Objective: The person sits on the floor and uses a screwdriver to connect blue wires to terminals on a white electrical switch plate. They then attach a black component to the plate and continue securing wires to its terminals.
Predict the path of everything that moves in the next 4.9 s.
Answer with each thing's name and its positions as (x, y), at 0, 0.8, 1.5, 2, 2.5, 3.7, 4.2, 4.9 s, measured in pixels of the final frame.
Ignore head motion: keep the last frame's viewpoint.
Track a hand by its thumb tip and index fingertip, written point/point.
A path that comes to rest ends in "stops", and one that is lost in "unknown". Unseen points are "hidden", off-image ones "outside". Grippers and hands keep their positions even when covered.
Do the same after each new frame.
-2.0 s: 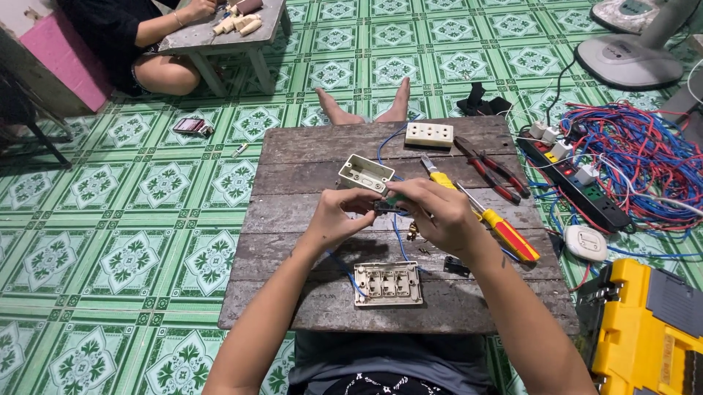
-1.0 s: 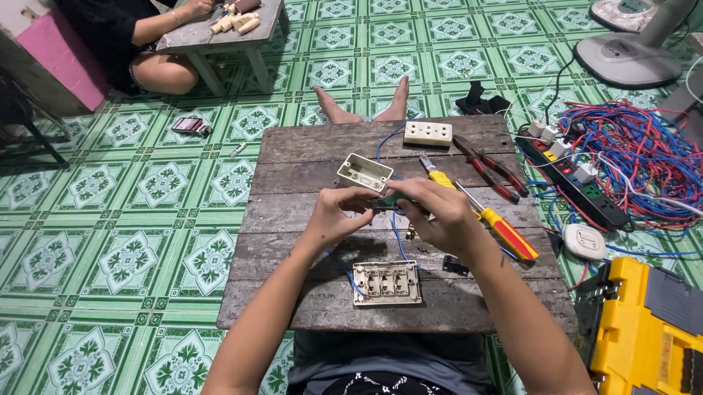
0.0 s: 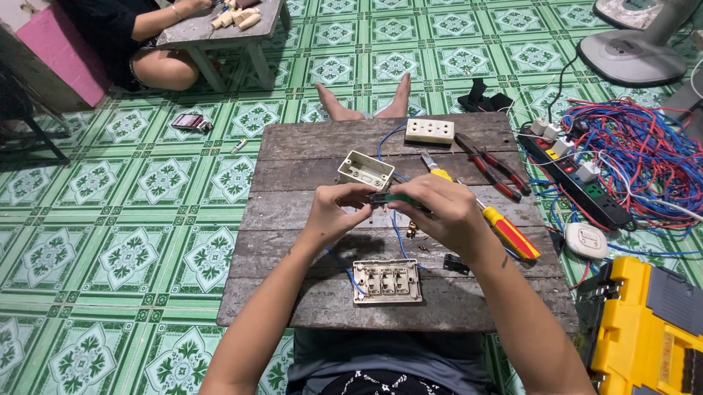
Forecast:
green-handled screwdriver: (400, 199) (395, 198) (414, 194) (400, 198) (402, 201) (396, 186) (419, 175) (384, 220)
black switch component: (378, 200) (377, 198) (379, 193) (378, 199) (383, 198) (392, 209) (393, 203) (376, 194)
blue wire: (398, 234) (399, 234) (398, 233) (397, 234) (398, 234) (399, 237) (399, 235) (476, 235)
left hand: (370, 207)/(374, 189) (370, 205)/(372, 187) (367, 202)/(370, 185) (371, 203)/(375, 186) (379, 209)/(376, 187) (382, 219)/(385, 202) (379, 210)/(381, 193) (364, 203)/(365, 186)
right hand: (394, 201)/(392, 191) (393, 200)/(385, 180) (405, 198)/(401, 184) (390, 202)/(386, 189) (390, 205)/(387, 189) (395, 196)/(379, 175) (410, 179)/(404, 169) (385, 228)/(380, 213)

